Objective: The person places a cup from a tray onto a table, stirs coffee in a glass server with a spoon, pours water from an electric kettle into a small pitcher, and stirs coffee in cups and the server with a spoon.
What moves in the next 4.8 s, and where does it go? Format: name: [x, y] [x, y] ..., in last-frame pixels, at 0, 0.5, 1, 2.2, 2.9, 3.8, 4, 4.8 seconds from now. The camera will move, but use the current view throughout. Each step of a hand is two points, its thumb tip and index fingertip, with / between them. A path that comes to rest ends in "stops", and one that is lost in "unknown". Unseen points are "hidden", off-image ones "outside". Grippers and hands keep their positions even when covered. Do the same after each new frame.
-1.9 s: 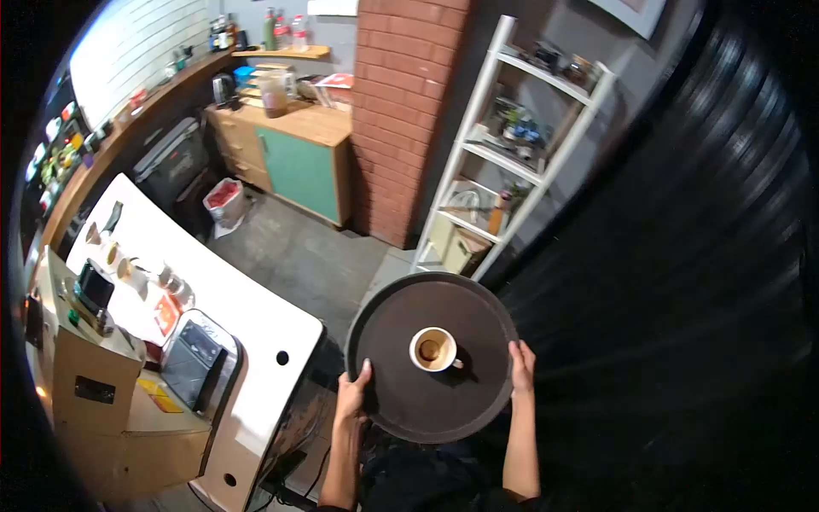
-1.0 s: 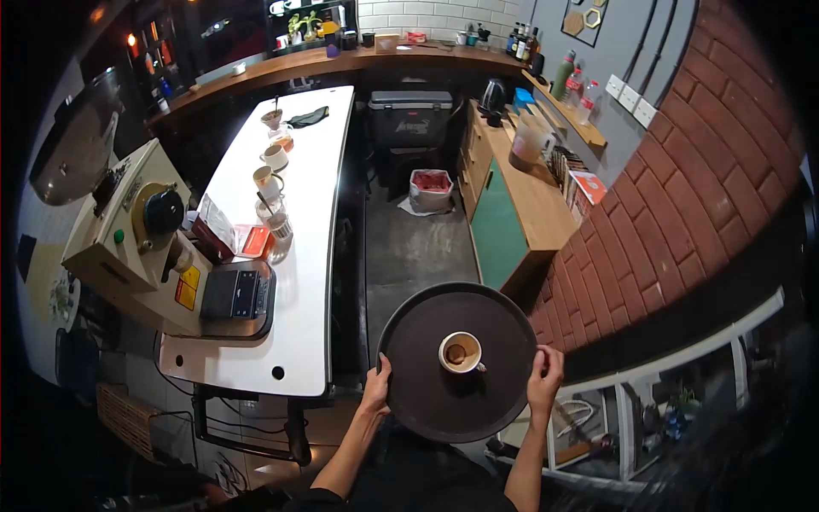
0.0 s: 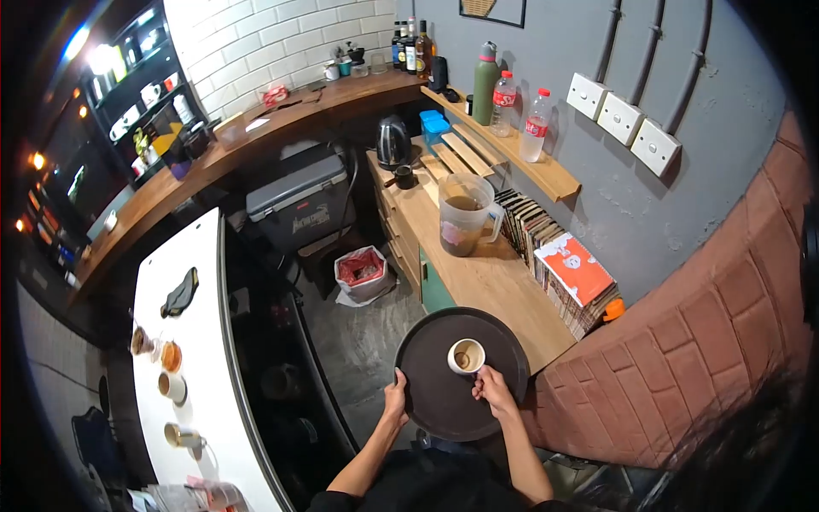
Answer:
round dark brown tray: [461, 374] [482, 325] [497, 318] hidden hidden hidden hidden hidden
white coffee cup: [466, 356] [498, 299] [515, 301] [200, 376] [191, 408] [183, 411] stops
left hand: [397, 367]/[414, 376] [431, 301]/[438, 321] [456, 300]/[442, 315] [225, 396]/[224, 392] [208, 422]/[210, 420] [164, 344]/[147, 366] [160, 342]/[144, 363] [165, 340]/[156, 352]
right hand: [481, 365]/[476, 379] [505, 317]/[497, 327] [519, 319]/[509, 328] [220, 378]/[231, 390] [206, 406]/[218, 411] [147, 317]/[145, 318] [140, 324]/[139, 325] [135, 322]/[137, 325]

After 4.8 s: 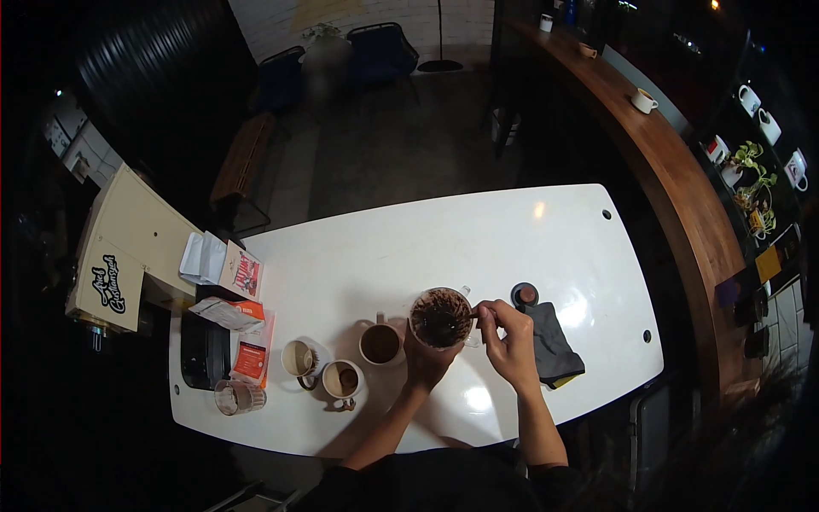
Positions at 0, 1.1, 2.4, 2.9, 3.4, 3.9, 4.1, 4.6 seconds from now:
right hand: [482, 309]/[478, 310] [488, 307]/[483, 311] [469, 323]/[468, 319] [464, 321]/[463, 318] stops

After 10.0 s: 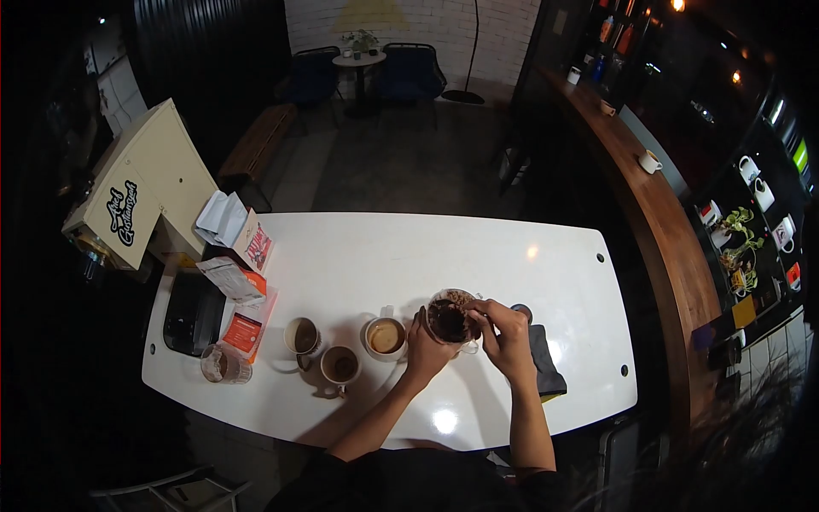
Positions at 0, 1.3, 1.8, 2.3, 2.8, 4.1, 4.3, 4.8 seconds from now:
right hand: [474, 311]/[469, 307] [480, 309]/[478, 307] [484, 304]/[483, 306] [484, 310]/[486, 310] [486, 312]/[487, 314] [476, 320]/[478, 316] stops

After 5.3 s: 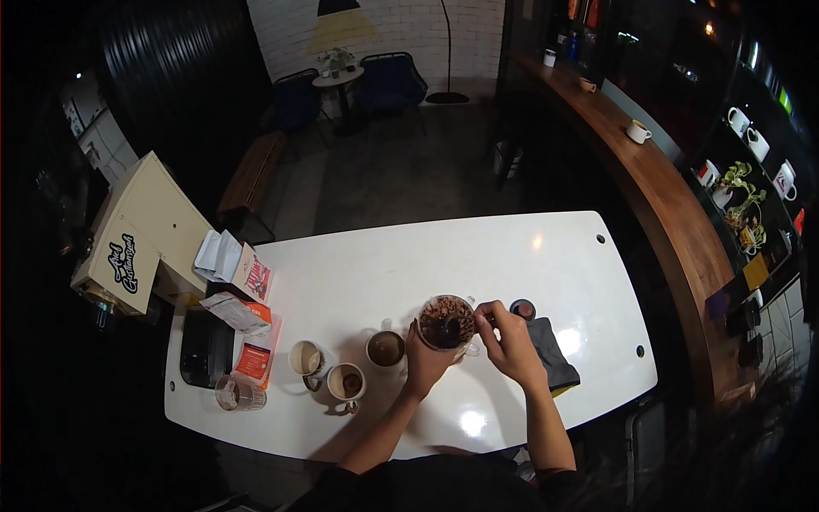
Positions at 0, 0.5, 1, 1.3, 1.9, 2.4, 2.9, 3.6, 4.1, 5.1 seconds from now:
metal spoon: [471, 316] [468, 319] [474, 322] [464, 340] [460, 337] [460, 340] [469, 337] [467, 332] [470, 322] [479, 326]
left hand: [465, 336]/[449, 318] [462, 334]/[445, 316] [455, 341]/[429, 315] [451, 346]/[434, 316] [446, 348]/[435, 322] [451, 345]/[436, 319] stops
right hand: [477, 319]/[479, 317] [472, 323]/[472, 323] [484, 315]/[480, 320] [471, 341]/[471, 337] [465, 339]/[462, 335] [467, 339]/[464, 338] [476, 337]/[474, 335] [473, 335]/[473, 333] [479, 320]/[476, 320] [492, 316]/[486, 328]

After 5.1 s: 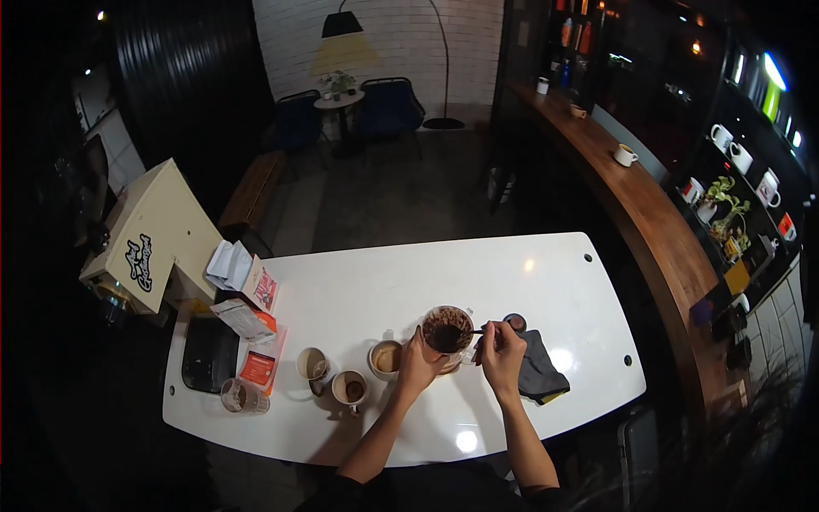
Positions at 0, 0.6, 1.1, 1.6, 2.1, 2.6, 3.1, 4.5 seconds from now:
left hand: [452, 353]/[435, 327] [451, 354]/[416, 314] [453, 431]/[451, 403] [533, 508]/[527, 509] outside outside outside outside
right hand: [487, 323]/[482, 334] [483, 351]/[492, 340] [501, 402]/[493, 398] outside outside outside outside outside

